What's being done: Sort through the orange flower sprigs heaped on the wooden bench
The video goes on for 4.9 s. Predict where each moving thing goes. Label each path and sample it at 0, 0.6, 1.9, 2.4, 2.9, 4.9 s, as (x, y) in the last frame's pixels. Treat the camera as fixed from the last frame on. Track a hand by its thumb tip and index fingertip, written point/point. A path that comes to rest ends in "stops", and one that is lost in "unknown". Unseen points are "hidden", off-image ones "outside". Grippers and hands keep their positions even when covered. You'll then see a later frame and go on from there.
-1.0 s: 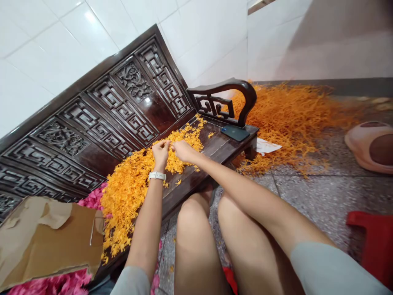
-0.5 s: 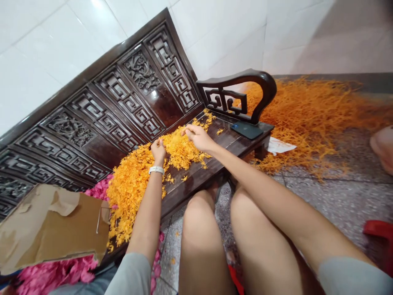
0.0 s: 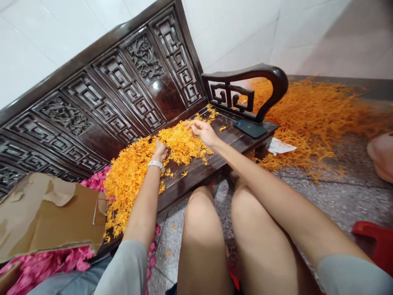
orange flower sprig: hidden hidden hidden hidden (178, 137) (177, 148)
right hand: (190, 126)/(188, 129) (184, 152)/(181, 156) (174, 136)/(176, 142) (167, 137)/(172, 140) (168, 133)/(175, 136) (171, 135)/(174, 140)

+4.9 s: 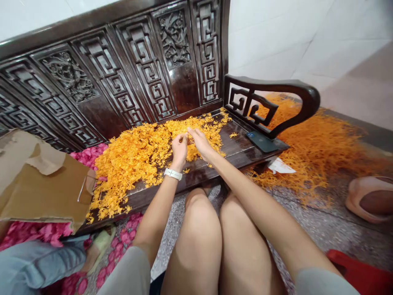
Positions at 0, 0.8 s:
orange flower sprig: (189, 143) (192, 169)
left hand: (188, 131)/(189, 139) (189, 144)/(191, 146)
right hand: (187, 128)/(188, 134) (191, 128)/(200, 137)

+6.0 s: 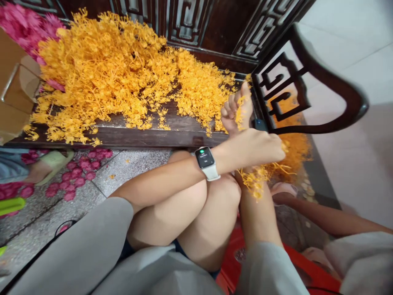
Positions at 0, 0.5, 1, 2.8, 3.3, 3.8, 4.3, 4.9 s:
orange flower sprig: hidden (220, 102) (96, 44) hidden hidden hidden hidden hidden

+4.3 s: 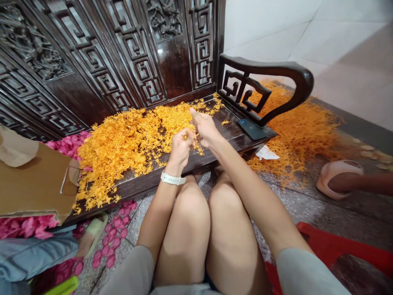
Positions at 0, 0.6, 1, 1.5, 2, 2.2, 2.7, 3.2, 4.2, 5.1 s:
left hand: (199, 132)/(191, 140) (185, 123)/(183, 132) (178, 122)/(179, 132) (171, 120)/(175, 127) (184, 126)/(179, 126) (181, 126)/(177, 127) (153, 118)/(157, 118) (172, 127)/(173, 127) (154, 146)/(156, 142) (152, 120)/(154, 125)
right hand: (190, 100)/(199, 120) (197, 105)/(194, 113) (177, 129)/(182, 133) (183, 124)/(188, 128) (180, 118)/(184, 124) (177, 123)/(184, 126) (196, 107)/(204, 112) (185, 161)/(188, 162) (169, 142)/(170, 134) (176, 117)/(177, 115)

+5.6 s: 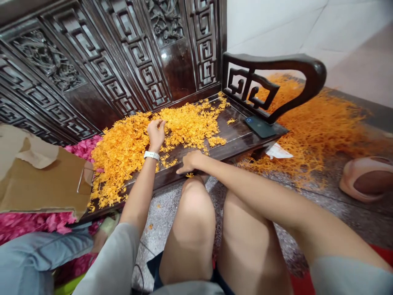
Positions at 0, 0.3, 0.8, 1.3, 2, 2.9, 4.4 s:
left hand: (164, 121)/(165, 123) (163, 121)/(164, 123) (164, 123)/(165, 124) (175, 130)/(178, 133) (178, 128)/(178, 129) (165, 121)/(166, 126) (159, 116)/(161, 119)
right hand: (176, 173)/(187, 166) (191, 179)/(187, 175) (182, 137)/(186, 130) (184, 130)/(186, 132) (182, 135)/(181, 116) (183, 137)/(182, 110) (177, 144)/(181, 147)

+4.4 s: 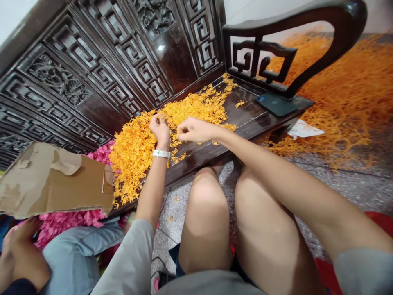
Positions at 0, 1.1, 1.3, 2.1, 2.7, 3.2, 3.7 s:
orange flower sprig: hidden hidden (185, 115) (200, 81) (172, 98) (179, 102) (179, 105)
left hand: (161, 113)/(163, 116) (162, 110)/(171, 115) (173, 118)/(174, 120) (140, 119)/(152, 124) (189, 99)/(189, 108) (181, 98)/(189, 104) (178, 105)/(178, 111)
right hand: (181, 139)/(185, 141) (188, 111)/(189, 111) (194, 108)/(193, 106) (211, 99)/(210, 93) (192, 104)/(192, 102) (193, 113)/(191, 103) (184, 119)/(182, 115)

